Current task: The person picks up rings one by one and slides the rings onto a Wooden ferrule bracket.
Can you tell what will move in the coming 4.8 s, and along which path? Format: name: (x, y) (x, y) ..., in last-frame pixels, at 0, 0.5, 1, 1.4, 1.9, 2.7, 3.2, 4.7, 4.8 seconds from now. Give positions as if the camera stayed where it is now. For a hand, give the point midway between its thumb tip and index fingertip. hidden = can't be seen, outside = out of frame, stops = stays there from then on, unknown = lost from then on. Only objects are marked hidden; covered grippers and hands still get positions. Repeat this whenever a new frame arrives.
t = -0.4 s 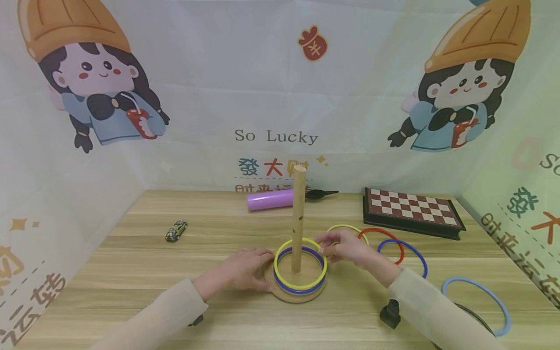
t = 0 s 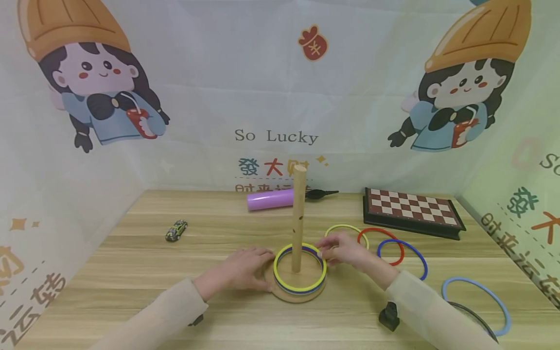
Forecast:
dark blue plastic ring: (403, 261) (403, 261) (403, 261) (403, 261) (403, 261) (402, 261) hidden (379, 244) (374, 239)
right hand: (309, 246) (308, 248) (330, 236) (364, 229) (389, 234) (398, 242) unknown

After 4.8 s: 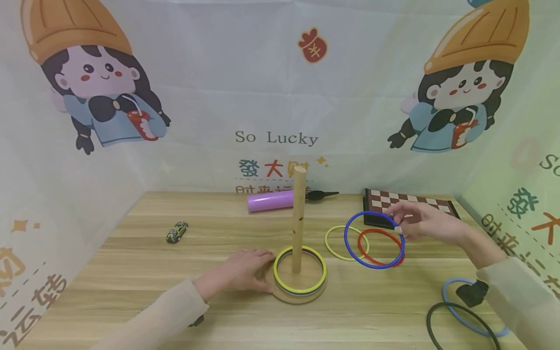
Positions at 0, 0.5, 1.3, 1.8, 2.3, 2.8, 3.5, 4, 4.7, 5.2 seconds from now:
dark blue plastic ring: (374, 240) (361, 215) (340, 168) (309, 178) (302, 213) (303, 244) (301, 266) stops
right hand: (378, 219) (367, 199) (349, 159) (323, 168) (314, 197) (312, 225) (308, 245) (309, 248) (320, 239) (361, 231)

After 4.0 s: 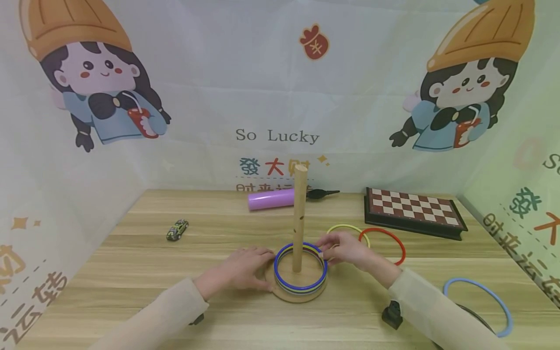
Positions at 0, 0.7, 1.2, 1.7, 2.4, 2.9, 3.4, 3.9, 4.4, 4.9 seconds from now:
red plastic ring: (382, 247) (382, 247) (382, 247) (382, 247) (381, 247) (384, 251) (387, 248) (387, 247) (372, 240) (362, 225)
right hand: (309, 246) (321, 238) (362, 230) (387, 235) (383, 240) (383, 238) (388, 231) (388, 228) (375, 222) (365, 207)

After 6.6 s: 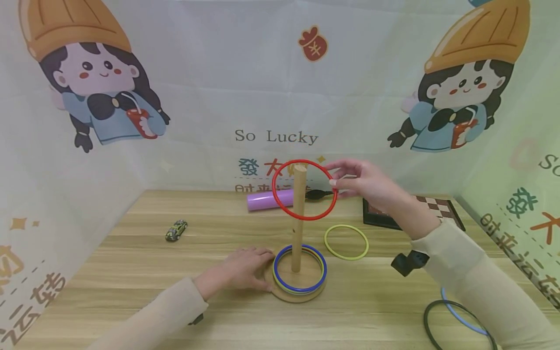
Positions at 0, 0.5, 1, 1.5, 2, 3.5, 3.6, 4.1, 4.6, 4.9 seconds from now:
red plastic ring: (304, 190) (305, 225) (302, 254) (301, 264) stops
right hand: (317, 177) (314, 207) (310, 233) (309, 242) (310, 245) (328, 234) (334, 232) (351, 234) stops

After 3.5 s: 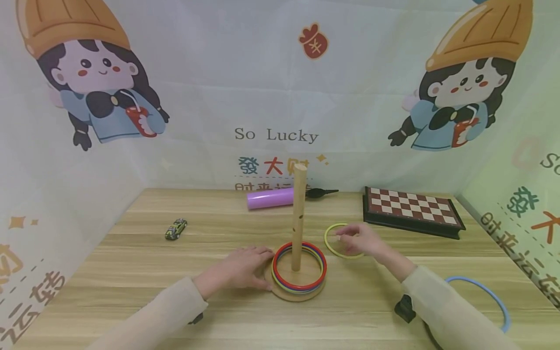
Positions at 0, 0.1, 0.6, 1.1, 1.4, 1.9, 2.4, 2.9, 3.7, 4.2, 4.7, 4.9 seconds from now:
pale yellow plastic ring: (346, 240) (346, 240) (346, 240) (346, 241) (348, 247) (352, 248) (354, 243) (354, 227) (356, 177) (327, 161) (302, 189) (300, 206)
right hand: (328, 233) (334, 231) (351, 233) (351, 234) (351, 235) (356, 230) (358, 223) (359, 208) (361, 168) (338, 152) (315, 176) (312, 190)

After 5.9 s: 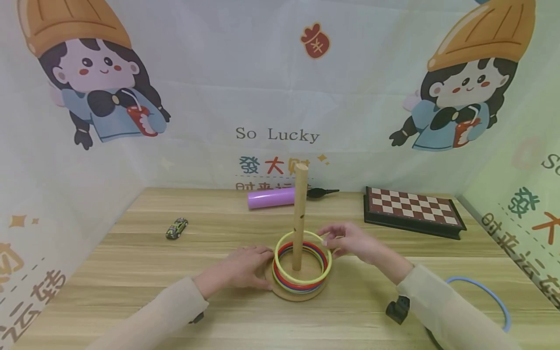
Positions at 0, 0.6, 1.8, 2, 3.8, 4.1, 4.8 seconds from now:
light blue plastic ring: (476, 305) (476, 305) (476, 305) (476, 305) (475, 306) (473, 298) (437, 271)
black plastic ring: (461, 332) (461, 332) (461, 332) (461, 332) (461, 332) (459, 329) (443, 323)
right hand: (311, 236) (309, 241) (322, 238) (342, 241) (454, 274) (453, 267) unknown

